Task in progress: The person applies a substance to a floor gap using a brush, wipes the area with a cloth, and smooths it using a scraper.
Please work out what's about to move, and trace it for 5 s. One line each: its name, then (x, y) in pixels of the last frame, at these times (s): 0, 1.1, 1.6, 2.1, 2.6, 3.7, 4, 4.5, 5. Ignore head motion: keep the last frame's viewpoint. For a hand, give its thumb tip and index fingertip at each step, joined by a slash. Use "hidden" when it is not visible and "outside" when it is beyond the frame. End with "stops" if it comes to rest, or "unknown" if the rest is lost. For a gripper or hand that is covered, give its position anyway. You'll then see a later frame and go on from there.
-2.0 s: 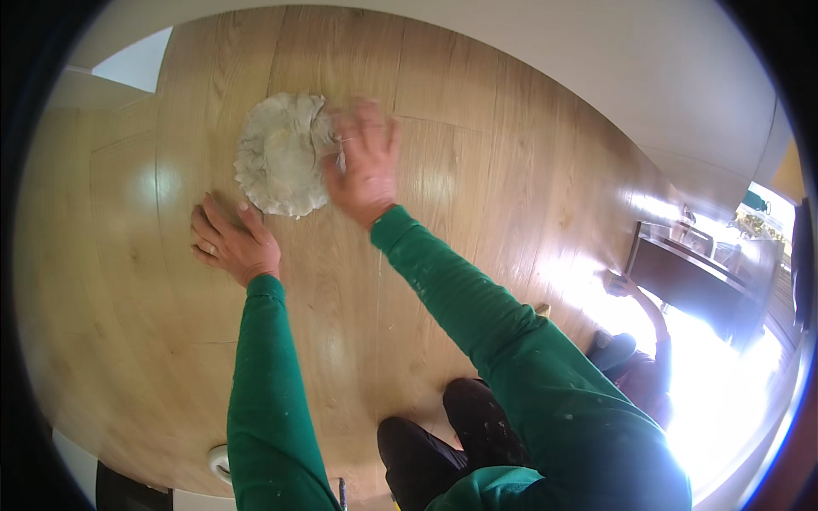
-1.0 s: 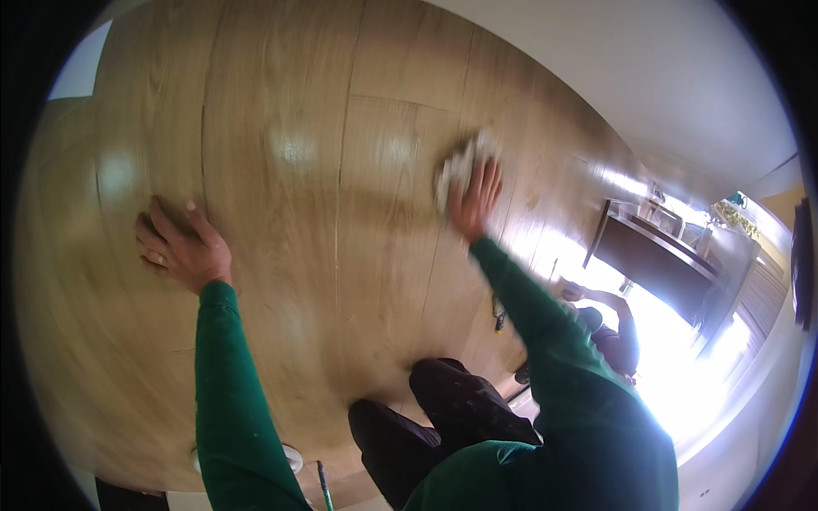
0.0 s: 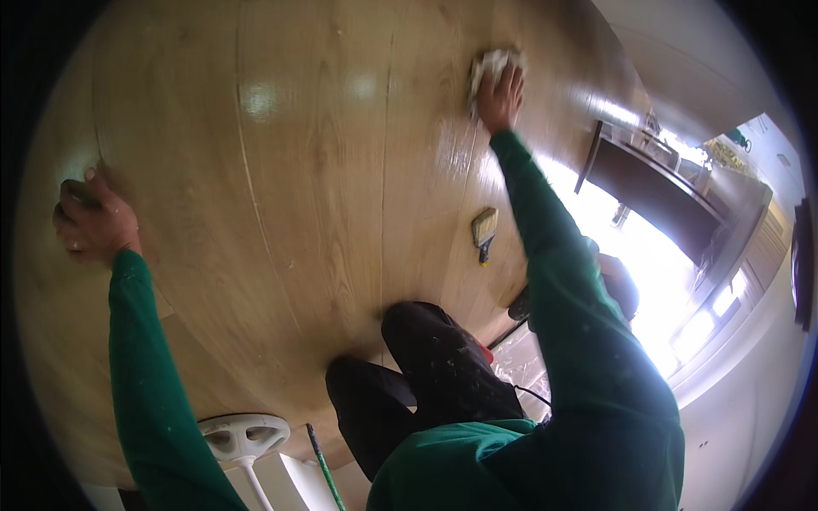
white cleaning cloth: (495, 74) (425, 142) (309, 177) (258, 236) (264, 343) (385, 368) (401, 360) (396, 364) (394, 353)
left hand: (94, 168)/(66, 181) (94, 165)/(59, 181) (95, 162)/(61, 181) (100, 163)/(67, 183) (95, 168)/(69, 181) (297, 352)/(275, 348) (355, 364)/(339, 360) (347, 352)/(325, 348) (349, 350)/(328, 345)
right hand: (484, 76)/(511, 64) (411, 168)/(410, 132) (341, 195)/(301, 179) (304, 237)/(271, 211) (279, 351)/(245, 349) (335, 305)/(313, 292) (327, 285)/(311, 265) (327, 292)/(314, 267) (323, 238)/(343, 201)

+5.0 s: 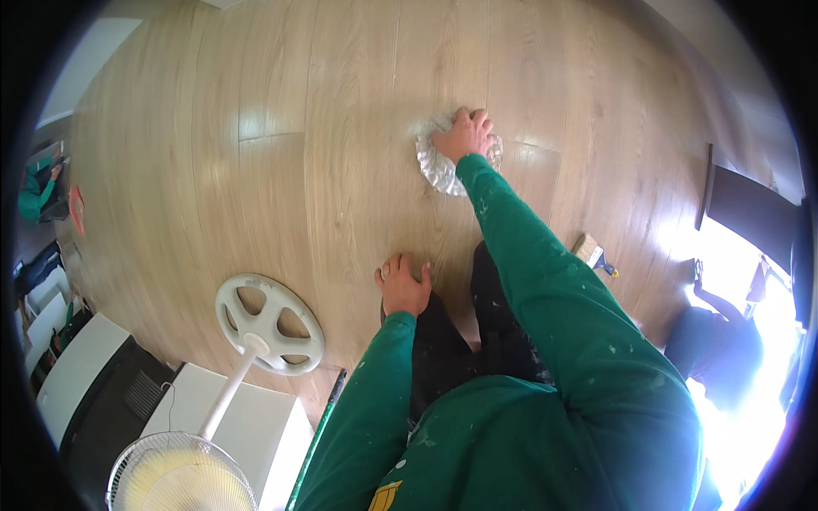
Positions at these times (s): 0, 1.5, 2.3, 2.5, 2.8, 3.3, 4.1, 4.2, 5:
white cleaning cloth: (451, 157) (506, 208) stops
flat metal scraper: hidden hidden hidden hidden hidden hidden (470, 107) (462, 108) (433, 112)
left hand: (427, 264)/(409, 254) (416, 247)/(407, 236) unknown
right hand: (439, 134)/(462, 116) (598, 316)/(602, 313) unknown

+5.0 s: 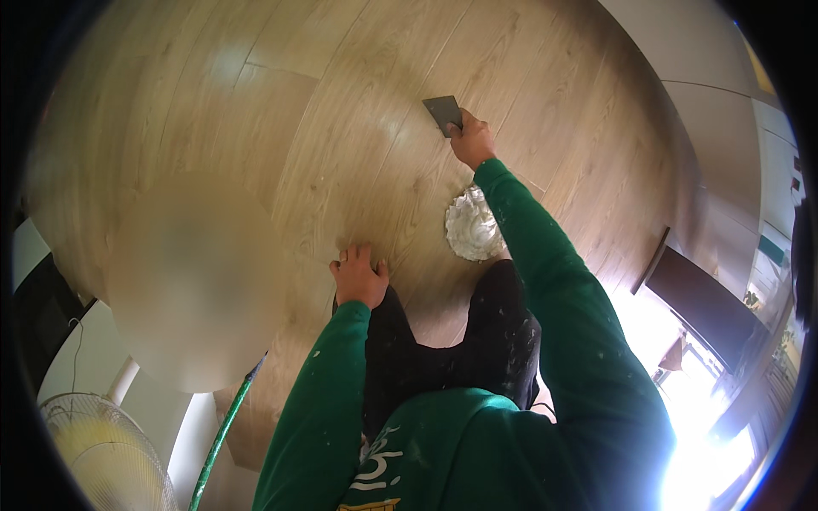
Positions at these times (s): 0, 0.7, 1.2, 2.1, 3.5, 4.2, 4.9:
flat metal scraper: (444, 114) (442, 112) (425, 130) (378, 33) (347, 41) (384, 10) (388, 16)
right hand: (458, 120)/(465, 111) (459, 113)/(462, 100) (443, 126)/(443, 111) (380, 47)/(384, 39) (363, 41)/(362, 31) (393, 14)/(393, 4) (400, 18)/(400, 9)

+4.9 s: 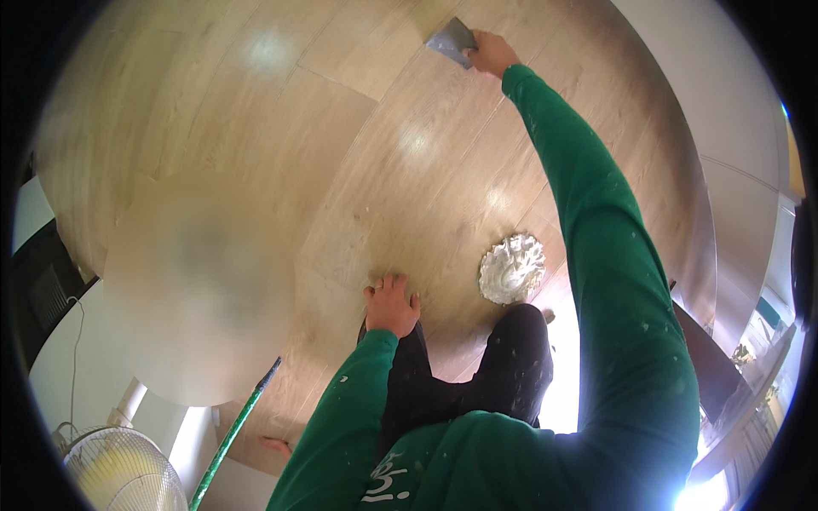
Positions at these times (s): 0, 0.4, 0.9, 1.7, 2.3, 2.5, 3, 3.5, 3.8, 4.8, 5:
flat metal scraper: (452, 42) (458, 40) (464, 58) (440, 50) (423, 83) (431, 112) (397, 181) (396, 166) (406, 153) (389, 234) (383, 209)
right hand: (465, 48)/(466, 37) (471, 52)/(468, 37) (483, 61)/(473, 50) (448, 55)/(444, 51) (434, 89)/(426, 84) (446, 124)/(429, 111) (407, 189)/(404, 169) (405, 181)/(408, 168) (419, 164)/(423, 153) (397, 235)/(394, 220) (392, 223)/(391, 211)

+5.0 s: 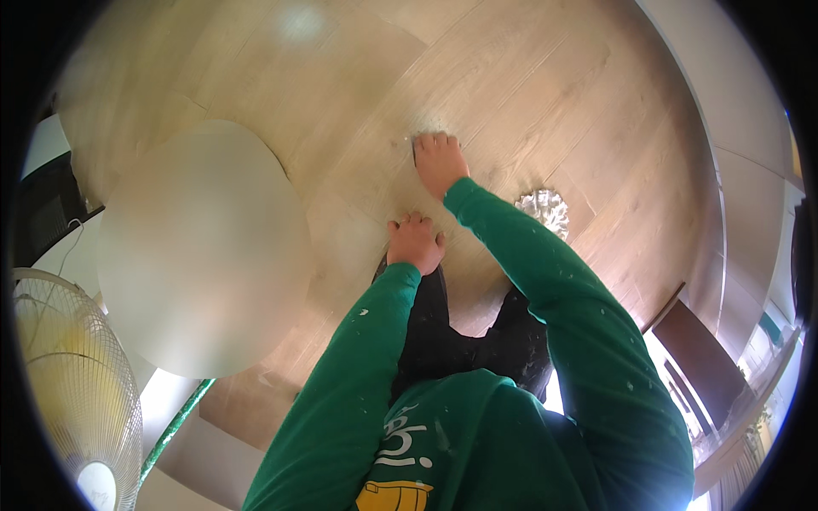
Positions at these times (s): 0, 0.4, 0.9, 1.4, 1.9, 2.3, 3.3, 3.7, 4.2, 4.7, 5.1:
white cleaning cloth: (543, 215) (543, 215) (543, 215) (543, 215) (543, 215) (543, 215) (543, 215) (543, 215) (541, 225) (464, 245) (388, 293)
flat metal scraper: (417, 148) (401, 167) (395, 154) (402, 150) (400, 166) (399, 180) (595, 209) (593, 204) (583, 243) (580, 280) (545, 230)
left hand: (439, 233)/(425, 225) (440, 234)/(427, 224) (440, 234)/(428, 221) (441, 240)/(435, 217) (436, 242)/(430, 218) (425, 236)/(416, 226) (419, 228)/(401, 224) (421, 233)/(406, 225) (515, 231)/(529, 206) (445, 232)/(432, 215) (364, 287)/(349, 274)
right hand: (424, 163)/(424, 152) (411, 167)/(412, 158) (400, 164)/(402, 154) (363, 159)/(367, 151) (376, 177)/(379, 170) (411, 196)/(412, 183) (597, 213)/(597, 212) (593, 213)/(594, 211) (580, 250)/(586, 244) (576, 288)/(581, 276) (544, 246)/(546, 232)

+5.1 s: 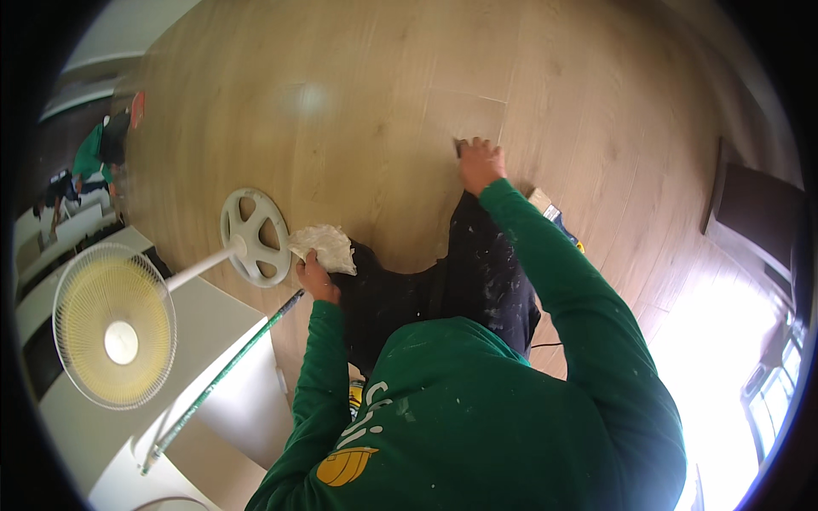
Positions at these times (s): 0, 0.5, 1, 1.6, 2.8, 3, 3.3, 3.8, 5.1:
flat metal scraper: (460, 147) (426, 149) (431, 143) (438, 212) (426, 213) (425, 213) (429, 199) (463, 204) hidden
right hand: (466, 162)/(467, 149) (433, 160)/(435, 151) (434, 149)/(438, 141) (440, 214)/(446, 199) (429, 225)/(432, 207) (428, 228)/(431, 210) (431, 219)/(436, 203) (451, 212)/(470, 201) (390, 237)/(387, 224)

